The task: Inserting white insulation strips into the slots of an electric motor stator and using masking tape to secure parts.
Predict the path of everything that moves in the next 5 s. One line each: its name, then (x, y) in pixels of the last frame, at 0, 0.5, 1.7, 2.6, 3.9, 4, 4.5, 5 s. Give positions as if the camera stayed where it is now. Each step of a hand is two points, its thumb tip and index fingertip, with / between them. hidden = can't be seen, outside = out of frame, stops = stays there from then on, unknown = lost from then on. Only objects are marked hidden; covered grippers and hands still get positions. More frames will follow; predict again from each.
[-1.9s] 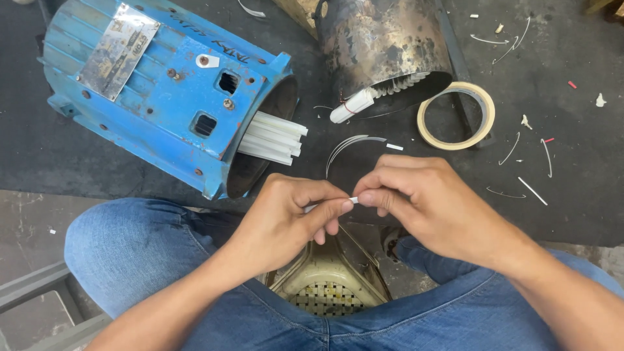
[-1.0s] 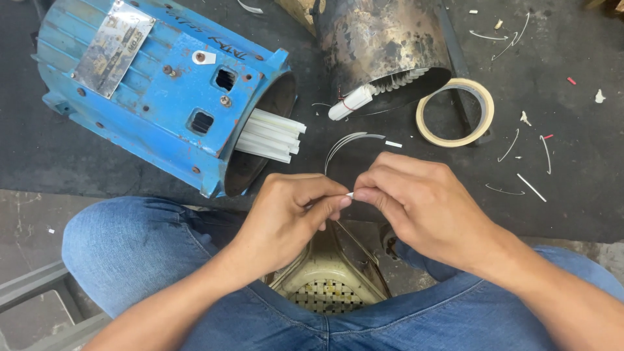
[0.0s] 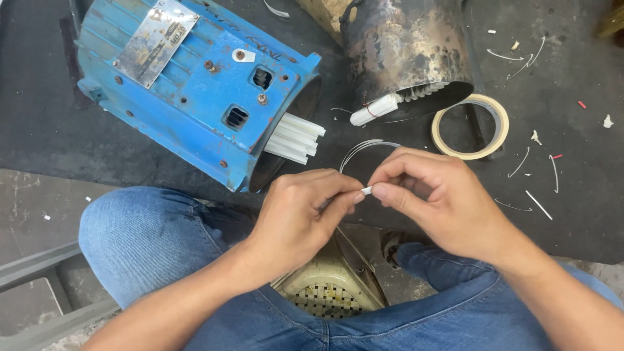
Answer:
folded white insulation strip: (367, 191) (369, 189) (366, 188) (365, 184) (367, 185) (365, 184) (361, 176) (363, 182)
left hand: (360, 195)/(362, 196) (365, 194)/(366, 193) (363, 194)/(370, 175) (364, 195)/(366, 170) (355, 189)/(362, 174) (361, 188)/(361, 175) (357, 183)/(357, 159) (355, 184)/(356, 176)
right hand: (373, 191)/(371, 191) (376, 189)/(373, 189) (374, 202)/(361, 184) (381, 187)/(371, 172) (369, 184)/(376, 177) (371, 180)/(372, 175) (372, 177)/(375, 169) (366, 179)/(368, 175)

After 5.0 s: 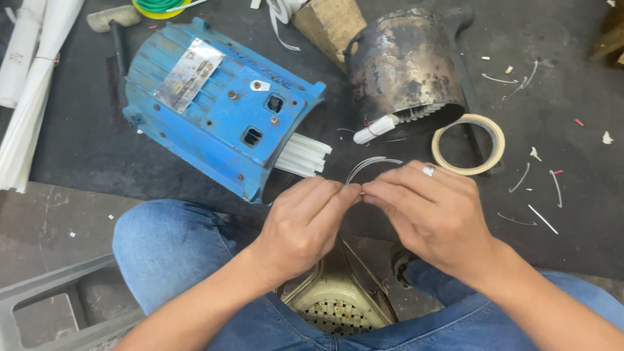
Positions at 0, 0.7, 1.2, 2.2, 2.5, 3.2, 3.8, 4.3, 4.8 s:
folded white insulation strip: (363, 193) (370, 197) (374, 194) (376, 197) (377, 202) (376, 203) (392, 165) (309, 147) hidden
left hand: (356, 195)/(357, 188) (362, 198)/(363, 192) (363, 203)/(363, 186) (370, 203)/(364, 183) (361, 196)/(365, 191) (361, 197)/(362, 194) (351, 222)/(327, 219) (335, 255)/(340, 247) (359, 251)/(343, 243)
right hand: (366, 191)/(367, 187) (377, 197)/(377, 191) (384, 200)/(385, 186) (383, 202)/(385, 189) (380, 203)/(380, 191) (377, 207)/(377, 194) (420, 170)/(423, 162) (317, 168)/(320, 152) (395, 165)/(407, 152)

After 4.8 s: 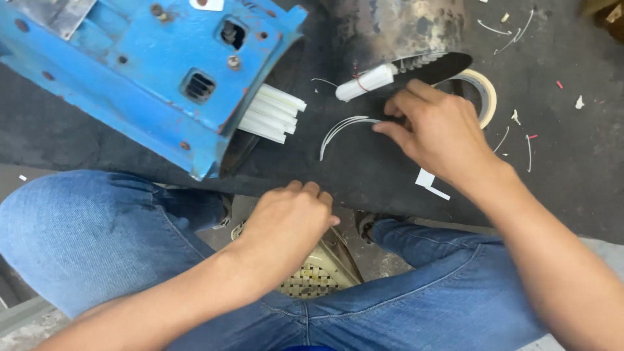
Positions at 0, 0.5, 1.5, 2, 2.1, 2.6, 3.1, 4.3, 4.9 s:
curved white insulation strip: hidden (346, 127) (349, 194) (422, 153) (419, 160) (409, 175) (409, 179) (406, 188) (406, 188)
left hand: (335, 222)/(317, 213) (332, 216)/(310, 209) (360, 183)/(355, 201) (344, 169)/(334, 160) (317, 148)/(306, 108) (314, 159)/(315, 95) (313, 160)/(314, 106) (308, 164)/(295, 116) (309, 169)/(282, 155)
right hand: (378, 127)/(393, 112) (376, 123)/(376, 116) (421, 139)/(401, 164) (426, 129)/(429, 138) (419, 137)/(420, 139) (407, 156)/(405, 159) (408, 160)/(406, 161) (402, 172)/(400, 175) (404, 174)/(400, 176)

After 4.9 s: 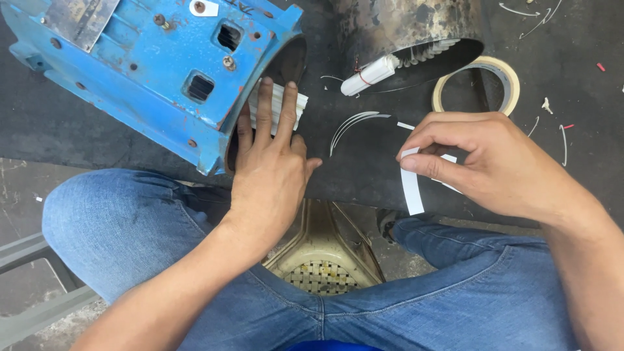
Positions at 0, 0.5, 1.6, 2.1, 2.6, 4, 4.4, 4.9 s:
curved white insulation strip: (409, 180) (409, 170) (371, 169) (382, 182) (375, 180) (370, 113) (375, 122) (382, 123)
left hand: (317, 164)/(291, 150) (348, 168)/(338, 146) (357, 170)/(367, 156) (353, 168)/(354, 166) (346, 178)/(344, 181) (362, 118)/(362, 130) (368, 120)/(369, 141) (378, 126)/(378, 121)
right hand: (406, 165)/(404, 168) (406, 149)/(401, 147) (410, 124)/(373, 116) (359, 166)/(351, 154) (355, 182)/(351, 174) (380, 122)/(372, 111) (379, 131)/(380, 131) (394, 135)/(393, 135)

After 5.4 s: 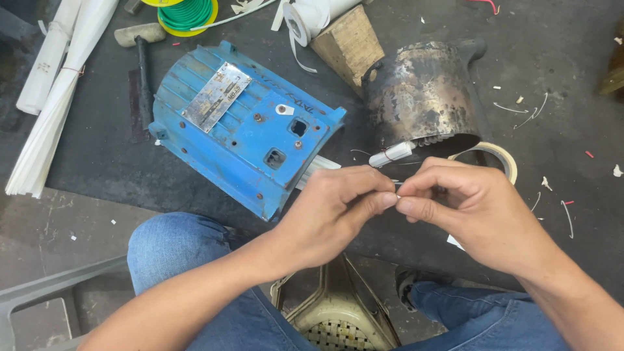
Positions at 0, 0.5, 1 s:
left hand: (397, 198)/(397, 205) (392, 188)/(383, 205) (384, 206)/(385, 218)
right hand: (399, 206)/(395, 205) (411, 199)/(398, 196) (396, 207)/(392, 209)

